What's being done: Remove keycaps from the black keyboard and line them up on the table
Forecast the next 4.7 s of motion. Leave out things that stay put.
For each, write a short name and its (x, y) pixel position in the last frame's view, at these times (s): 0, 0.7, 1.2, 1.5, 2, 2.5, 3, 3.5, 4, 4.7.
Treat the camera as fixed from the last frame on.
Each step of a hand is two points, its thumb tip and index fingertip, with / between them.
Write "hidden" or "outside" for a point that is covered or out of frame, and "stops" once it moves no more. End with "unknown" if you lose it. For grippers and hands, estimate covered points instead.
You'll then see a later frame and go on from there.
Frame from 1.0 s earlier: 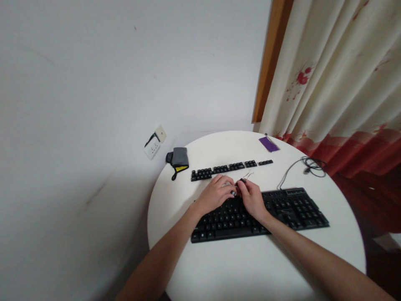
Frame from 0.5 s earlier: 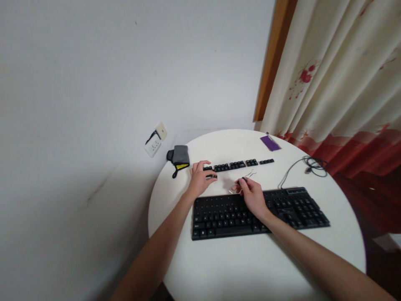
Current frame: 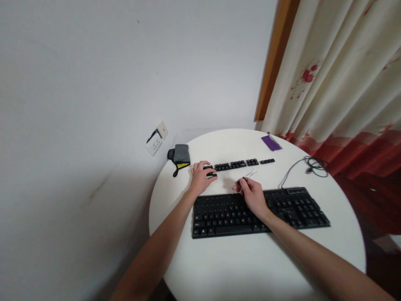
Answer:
wire keycap puller with black handle: (244, 178) (244, 179) (243, 180) (243, 180) (241, 183) (240, 183) (237, 188) (231, 193) (235, 187) (241, 179)
left hand: (216, 177)/(216, 173) (216, 177)/(214, 164) (215, 175)/(213, 163) (214, 172)/(213, 164) (209, 171)/(209, 162) (214, 176)/(212, 160) (214, 174)/(217, 167) (225, 190)/(229, 191) (227, 191)/(226, 195) (233, 191)/(234, 188)
right hand: (240, 178)/(237, 187) (240, 178)/(236, 187) (239, 179)/(236, 188) (239, 179)/(235, 188) (236, 183)/(233, 189) (236, 184)/(233, 190) (232, 190)/(233, 198) (229, 200)/(230, 206) (232, 188)/(233, 199) (238, 179)/(235, 186)

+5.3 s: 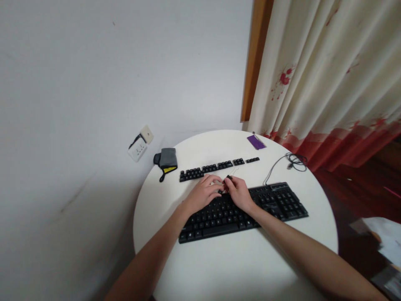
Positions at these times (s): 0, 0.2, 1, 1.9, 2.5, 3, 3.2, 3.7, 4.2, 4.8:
black keycap: (222, 192) (218, 184) (207, 177) stops
left hand: (221, 195)/(225, 192) (218, 186)/(220, 184) (209, 180)/(208, 176) (206, 177)/(205, 166) (207, 177)/(206, 165) (209, 180)/(210, 172) (211, 180)/(211, 176) (211, 180)/(209, 176) (210, 180)/(210, 176) (205, 177)/(206, 173)

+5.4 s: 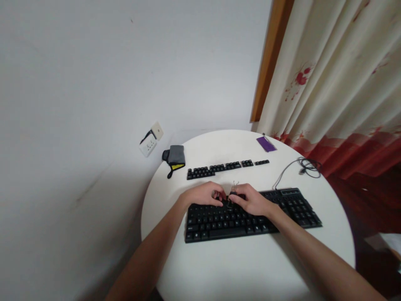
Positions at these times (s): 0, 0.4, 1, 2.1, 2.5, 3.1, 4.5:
wire keycap puller with black handle: (233, 192) (231, 197) (228, 192) (229, 190) (229, 190) (235, 182) (241, 180)
black keycap: hidden hidden hidden (230, 210) (230, 209) (232, 199) (226, 186)
left hand: (222, 207)/(224, 201) (222, 207)/(225, 200) (223, 207)/(222, 201) (228, 213)/(231, 207) (229, 213)/(231, 208) (231, 211)/(233, 207) (232, 190)/(227, 187)
right hand: (229, 197)/(236, 205) (229, 203)/(235, 208) (226, 198)/(231, 208) (226, 193)/(228, 203) (226, 193)/(228, 203) (231, 182)/(233, 192) (231, 184)/(235, 186)

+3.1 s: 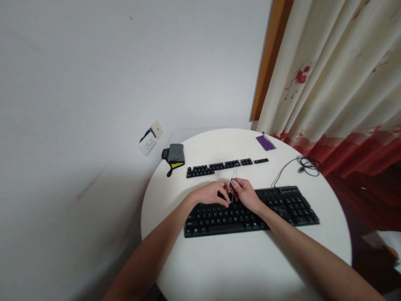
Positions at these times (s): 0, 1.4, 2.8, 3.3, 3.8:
wire keycap puller with black handle: (234, 180) (240, 178) (223, 172) (223, 170) (221, 168)
black keycap: (231, 197) (226, 184) (218, 174) stops
left hand: (230, 208)/(232, 205) (231, 188)/(226, 185) (196, 162)/(199, 168) stops
right hand: (230, 180)/(232, 191) (230, 182)/(234, 184) (220, 179)/(221, 178) (220, 178)/(223, 178) (219, 175)/(222, 175)

